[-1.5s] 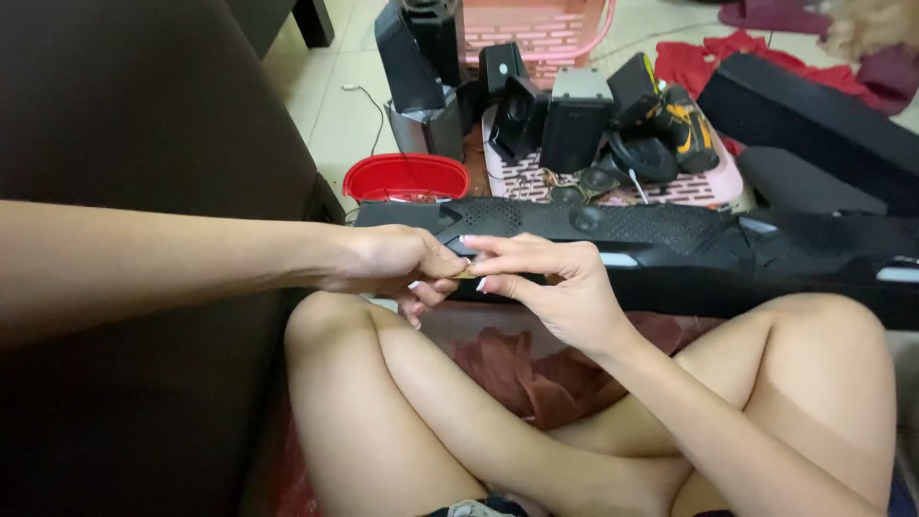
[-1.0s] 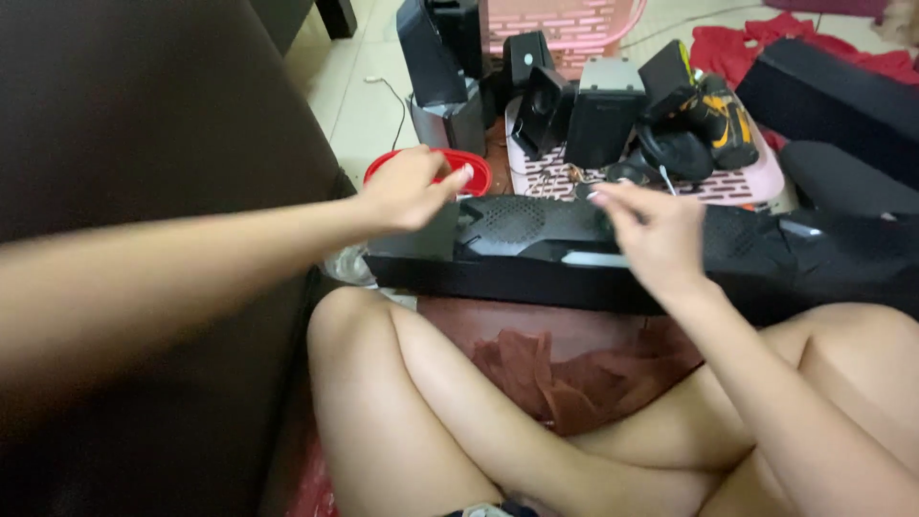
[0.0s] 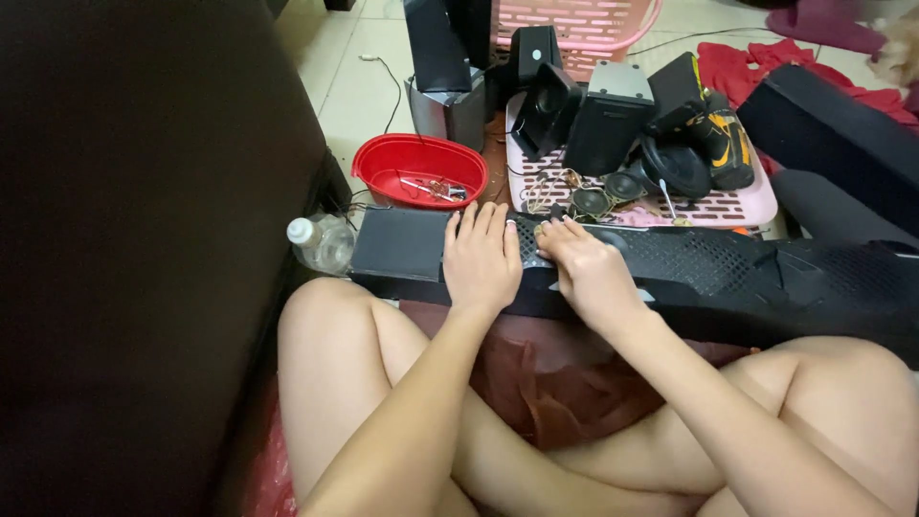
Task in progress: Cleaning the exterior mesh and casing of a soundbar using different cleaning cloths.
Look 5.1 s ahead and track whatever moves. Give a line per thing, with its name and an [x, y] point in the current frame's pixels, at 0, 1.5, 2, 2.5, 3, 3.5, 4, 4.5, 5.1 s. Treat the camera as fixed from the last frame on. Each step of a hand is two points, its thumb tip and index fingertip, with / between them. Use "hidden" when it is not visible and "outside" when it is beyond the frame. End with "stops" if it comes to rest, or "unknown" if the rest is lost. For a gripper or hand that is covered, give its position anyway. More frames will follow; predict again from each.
small yellowish cleaning cloth: [541, 230] [544, 241] [548, 238] [552, 242] [561, 234] [552, 232] [556, 234] [558, 236] [544, 242]
right hand: [555, 247]/[538, 238] [555, 255]/[539, 247] [550, 259]/[546, 245] [556, 262]/[551, 243] [568, 250]/[561, 238] [558, 247]/[550, 236] [558, 243]/[553, 239] [559, 248]/[553, 241] [551, 261]/[541, 245]

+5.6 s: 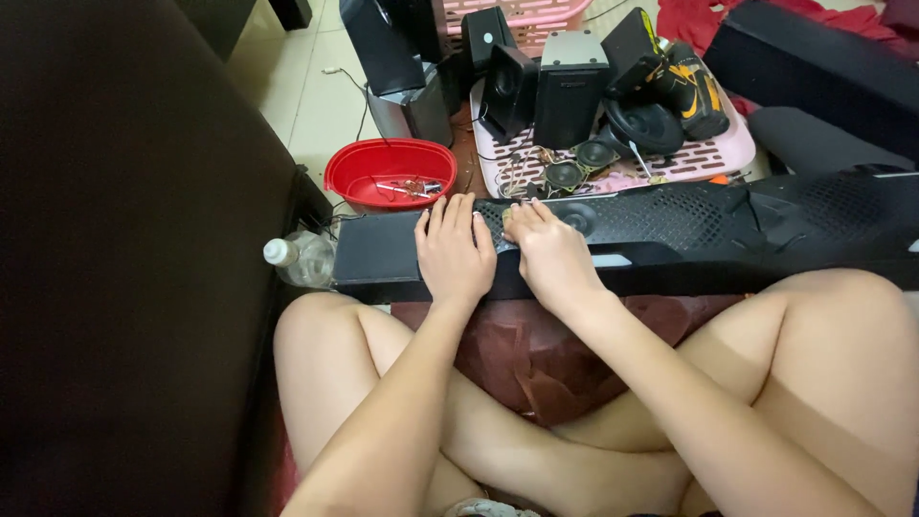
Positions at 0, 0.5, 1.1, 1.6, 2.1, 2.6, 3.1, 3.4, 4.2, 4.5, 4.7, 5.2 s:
small yellowish cleaning cloth: [508, 217] [504, 211] [508, 215] [509, 216] [506, 216] [520, 219] [530, 227] [531, 213] stops
right hand: [511, 231]/[506, 221] [506, 221]/[502, 215] [513, 226]/[504, 218] [516, 232]/[510, 221] [512, 233]/[505, 219] [535, 237]/[519, 227] [540, 243]/[527, 231] [539, 232]/[529, 220] stops

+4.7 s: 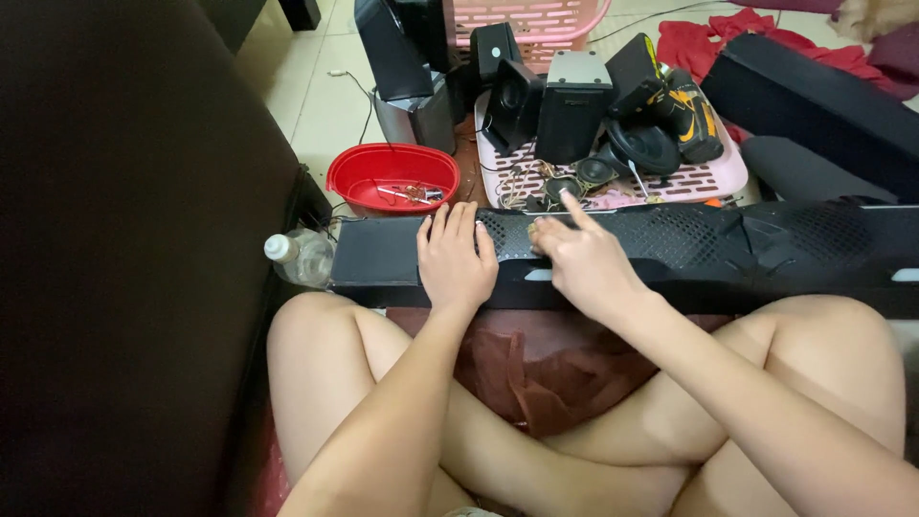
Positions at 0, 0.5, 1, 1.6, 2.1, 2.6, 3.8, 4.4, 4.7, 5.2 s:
small yellowish cleaning cloth: [534, 230] [534, 227] [525, 226] [529, 233] [537, 229] [537, 229] [509, 240] [524, 231] [520, 231] [526, 217]
right hand: [554, 248]/[538, 238] [547, 245]/[537, 235] [541, 242]/[530, 232] [541, 245]/[529, 236] [544, 241]/[538, 235] [539, 241]/[536, 233] [522, 260]/[509, 245] [540, 254]/[525, 233] [532, 253]/[520, 235] [534, 231]/[527, 224]

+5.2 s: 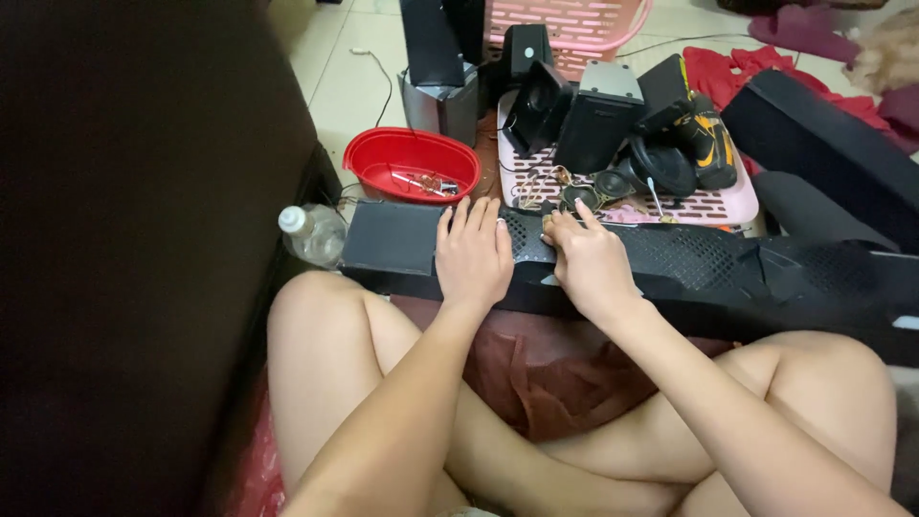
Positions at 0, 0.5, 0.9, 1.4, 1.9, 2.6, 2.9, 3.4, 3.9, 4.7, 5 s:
small yellowish cleaning cloth: [549, 223] [533, 230] [497, 224] [492, 225] [488, 228] [485, 243] hidden hidden hidden hidden hidden
left hand: [501, 221]/[497, 199] [467, 200]/[471, 206] [468, 200]/[472, 202] [471, 197]/[473, 204] [473, 199]/[475, 206] [484, 198]/[477, 203] [488, 201]/[481, 207] [488, 202]/[483, 208] [487, 204]/[482, 208] [482, 205]/[479, 208] [477, 205]/[477, 213]
right hand: [556, 238]/[548, 230] [527, 251]/[529, 233] [501, 265]/[495, 225] [488, 268]/[492, 229] [488, 265]/[487, 230] [486, 286]/[483, 250] [469, 278]/[471, 243] [478, 263]/[482, 227] [479, 274]/[479, 240] [485, 277]/[479, 251] [469, 266]/[462, 238]

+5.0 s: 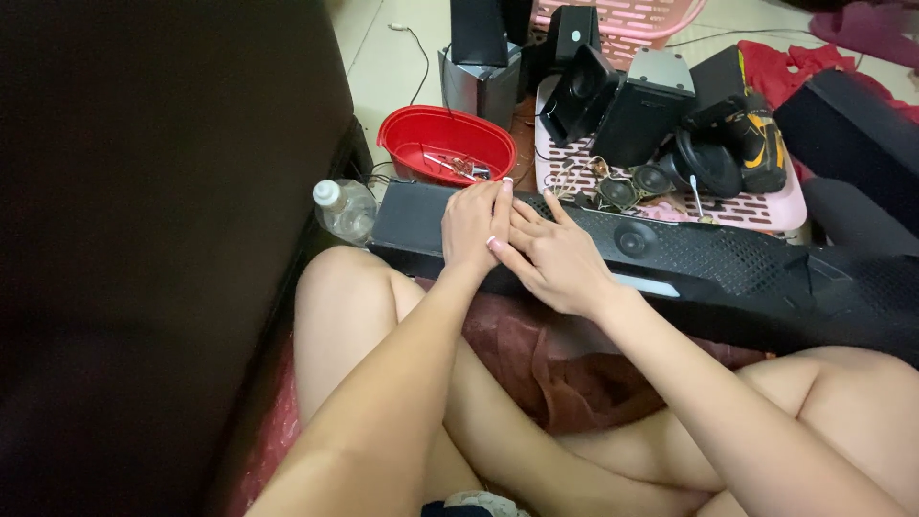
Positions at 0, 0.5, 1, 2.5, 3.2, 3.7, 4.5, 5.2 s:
small yellowish cleaning cloth: hidden hidden hidden hidden hidden hidden [553, 199] [569, 218]
left hand: [508, 186]/[507, 195] [508, 186]/[507, 192] [507, 186]/[506, 193] [515, 188]/[509, 190] [510, 186]/[505, 187] [480, 180]/[491, 181] [477, 178]/[489, 189] [479, 182]/[489, 192]
right hand: [495, 247]/[490, 218] [494, 250]/[489, 220] [496, 256]/[494, 224] [494, 283]/[496, 227] [506, 277]/[497, 232] [486, 276]/[479, 202] [533, 295]/[553, 201] [559, 324]/[567, 223]

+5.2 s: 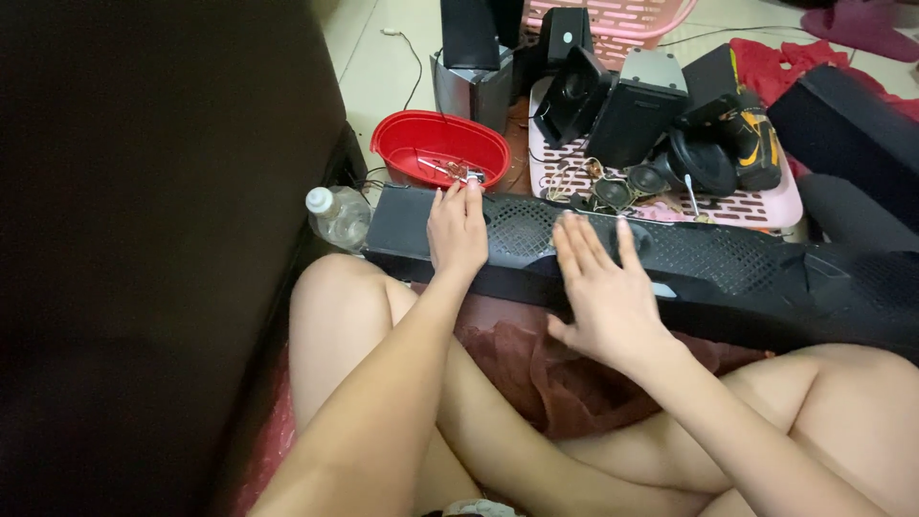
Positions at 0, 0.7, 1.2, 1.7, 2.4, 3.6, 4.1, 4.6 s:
small yellowish cleaning cloth: [563, 218] [546, 222] [534, 232] [546, 242] [463, 225] [716, 250] [600, 227] [603, 233]
left hand: [472, 185]/[483, 194] [473, 183]/[484, 192] [477, 184]/[486, 193] [475, 183]/[483, 188] [446, 172]/[458, 160] [495, 199]/[503, 195] [498, 198]/[503, 194] [558, 205]/[545, 200]
right hand: [555, 326]/[561, 224] [520, 321]/[539, 233] [509, 320]/[521, 247] [539, 318]/[536, 257] [456, 301]/[460, 250] [657, 311]/[700, 258] [547, 288]/[583, 232] [551, 295]/[579, 237]

